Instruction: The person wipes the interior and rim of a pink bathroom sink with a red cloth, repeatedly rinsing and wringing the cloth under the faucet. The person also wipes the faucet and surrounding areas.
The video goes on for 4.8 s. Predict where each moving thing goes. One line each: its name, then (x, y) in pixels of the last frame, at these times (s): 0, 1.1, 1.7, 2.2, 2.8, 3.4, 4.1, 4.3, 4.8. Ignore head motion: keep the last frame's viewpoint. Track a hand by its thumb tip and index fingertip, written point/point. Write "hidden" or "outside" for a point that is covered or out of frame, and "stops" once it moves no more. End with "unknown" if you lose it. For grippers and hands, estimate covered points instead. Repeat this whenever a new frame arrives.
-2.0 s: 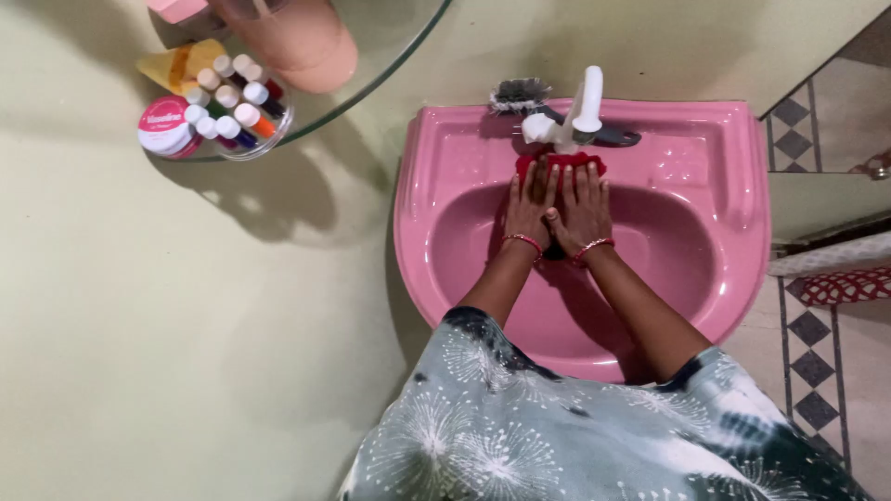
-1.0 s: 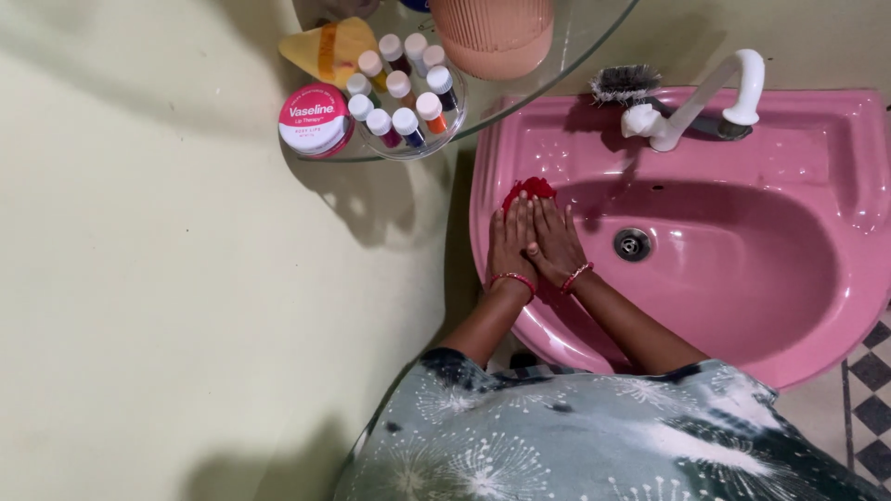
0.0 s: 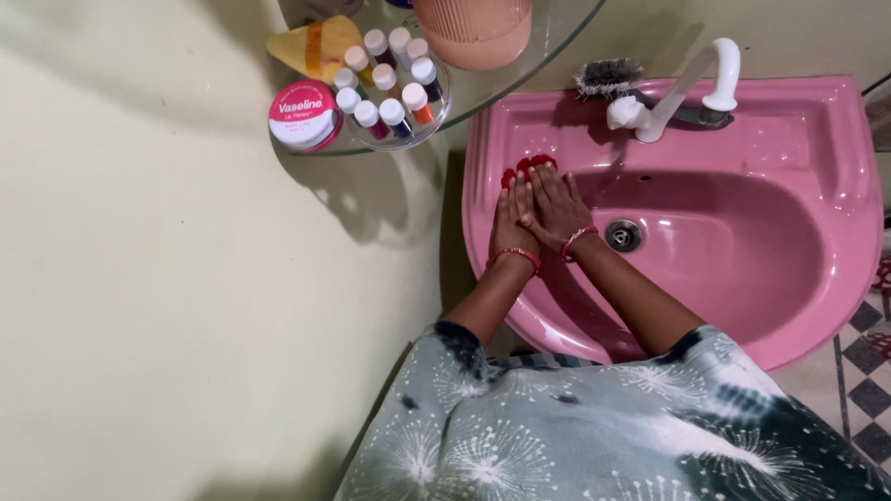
red cloth: (528, 173) (622, 157) (532, 183) (604, 167) (607, 178) (699, 177) (818, 215) (832, 251) (828, 299)
left hand: (524, 254)/(530, 187) (605, 239)/(613, 173) (539, 253)/(529, 201) (596, 239)/(596, 173) (592, 244)/(601, 187) (683, 240)/(684, 166) (782, 269)/(823, 194) (795, 303)/(832, 239) (829, 330)/(818, 324)
right hand: (520, 218)/(534, 171) (604, 199)/(629, 158) (526, 227)/(533, 183) (596, 216)/(614, 171) (597, 215)/(611, 178) (689, 207)/(719, 167) (788, 273)/(820, 231) (807, 305)/(838, 270) (832, 284)/(843, 271)

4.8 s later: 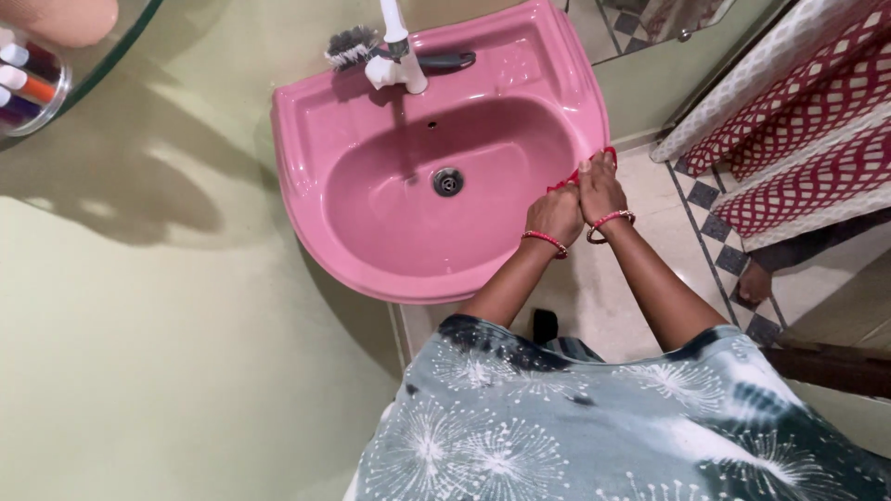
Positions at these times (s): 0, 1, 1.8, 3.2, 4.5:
red cloth: (581, 177) (568, 143) (551, 227) (555, 233) (549, 157)
left hand: (574, 201)/(573, 199) (594, 228)/(570, 159) (529, 279)/(538, 249) (539, 281)/(539, 253) (571, 236)/(545, 188)
right hand: (585, 165)/(598, 152) (555, 159)/(569, 121) (542, 241)/(563, 215) (549, 240)/(572, 212) (552, 167)/(543, 136)

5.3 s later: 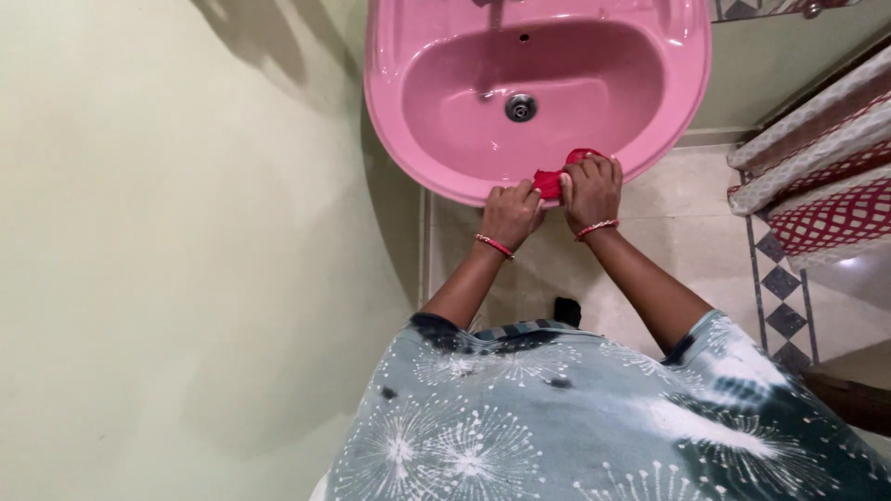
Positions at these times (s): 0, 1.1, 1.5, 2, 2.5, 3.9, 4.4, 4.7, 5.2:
red cloth: (557, 180) (521, 188) (422, 163) (430, 161) (381, 133) (333, 64) (319, 66) (327, 36) (328, 11)
left hand: (541, 202)/(536, 194) (523, 223)/(509, 181) (430, 184)/(403, 154) (452, 184)/(411, 169) (395, 142)/(359, 135) (352, 75)/(327, 66) (351, 110)/(329, 77) (361, 83)/(340, 55) (363, 64)/(342, 42)
right hand: (561, 176)/(566, 170) (523, 208)/(531, 170) (424, 218)/(425, 162) (447, 217)/(435, 168) (389, 180)/(378, 139) (333, 103)/(329, 66) (329, 95)/(328, 64) (324, 57)/(333, 40) (312, 30)/(337, 24)

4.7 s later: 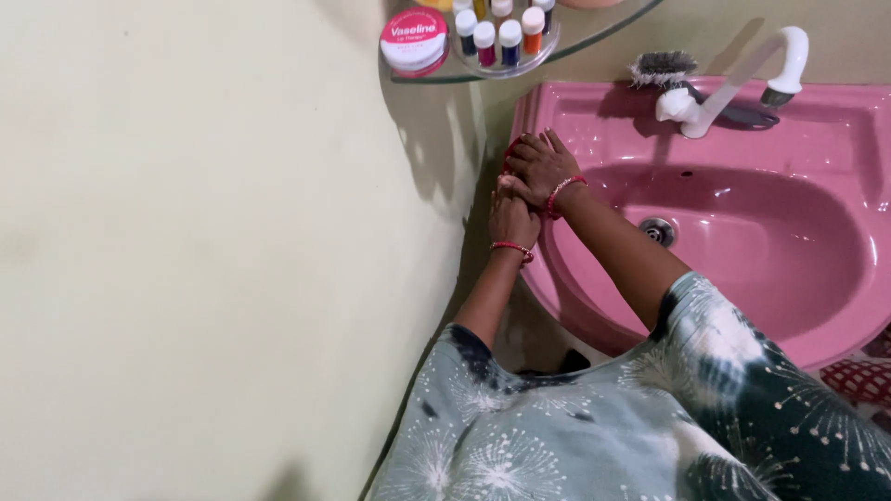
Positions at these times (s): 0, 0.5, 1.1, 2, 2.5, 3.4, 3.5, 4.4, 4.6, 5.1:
red cloth: (510, 159) (512, 132) (505, 131) (495, 128) (498, 139) (502, 132) (499, 133) (503, 122) (507, 113) (517, 105)
left hand: (533, 209)/(517, 177) (534, 186)/(514, 160) (540, 139)/(511, 117) (534, 140)/(502, 119) (531, 144)/(514, 135) (537, 142)/(508, 124) (529, 148)/(507, 131) (532, 132)/(517, 104) (533, 149)/(521, 122) (545, 159)/(532, 148)
right hand: (505, 181)/(510, 160) (500, 153)/(516, 144) (501, 108)/(514, 105) (494, 106)/(509, 100) (501, 125)/(509, 119) (500, 112)/(508, 109) (499, 121)/(504, 119) (515, 102)/(514, 80) (525, 123)/(523, 91) (529, 120)/(535, 82)

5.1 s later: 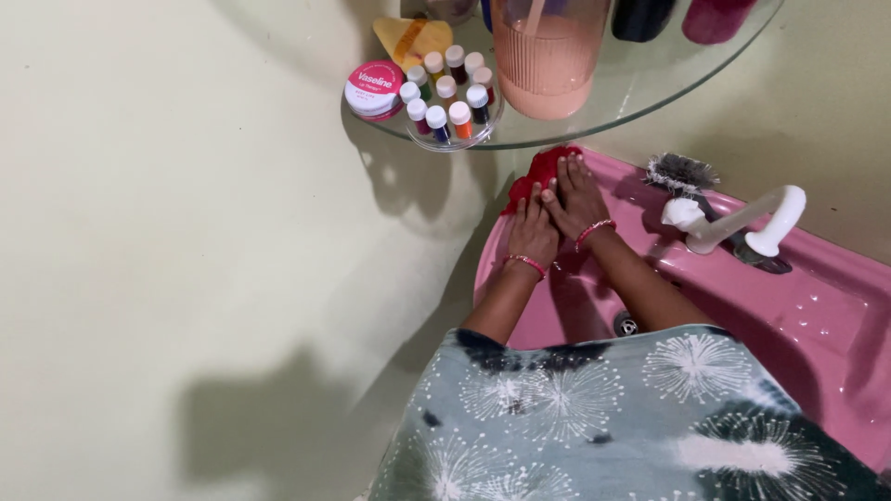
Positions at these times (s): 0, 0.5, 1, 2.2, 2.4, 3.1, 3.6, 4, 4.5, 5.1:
red cloth: (540, 173) (519, 224) (544, 180) (608, 172) (619, 176) (581, 168) (632, 223) (656, 253) (641, 243) (596, 206)
left hand: (550, 233)/(543, 217) (540, 289)/(535, 246) (554, 229)/(559, 192) (627, 219)/(641, 190) (635, 230)/(654, 200) (585, 209)/(588, 166) (634, 280)/(658, 248) (652, 294)/(683, 267) (652, 283)/(668, 252) (607, 250)/(613, 214)
right hand: (544, 192)/(566, 157) (506, 257)/(538, 224) (546, 198)/(574, 160) (602, 216)/(639, 195) (611, 225)/(651, 198) (566, 212)/(589, 176) (610, 261)/(667, 239) (619, 284)/(680, 260) (609, 283)/(659, 257) (568, 246)/(612, 207)

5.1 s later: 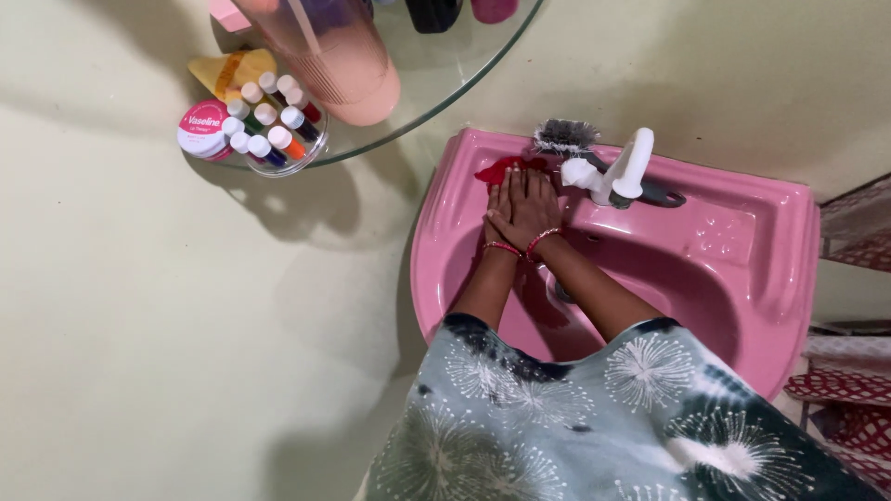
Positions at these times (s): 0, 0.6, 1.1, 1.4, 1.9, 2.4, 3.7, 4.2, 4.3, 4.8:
red cloth: (507, 171) (477, 186) (513, 196) (556, 207) (618, 221) (677, 223) (700, 233) (693, 171) (706, 178) (683, 174)
left hand: (530, 210)/(526, 175) (497, 224)/(485, 189) (545, 240)/(534, 196) (591, 255)/(580, 213) (651, 251)/(653, 214) (689, 272)/(691, 224) (706, 218)/(702, 204) (693, 217)/(665, 183) (705, 217)/(669, 178) (718, 220)/(682, 176)
right hand: (489, 214)/(519, 168) (463, 233)/(474, 190) (513, 238)/(524, 200) (563, 255)/(583, 216) (630, 249)/(652, 220) (670, 250)/(704, 228) (703, 238)/(726, 213) (665, 212)/(664, 176) (677, 213)/(679, 179) (657, 219)/(655, 187)

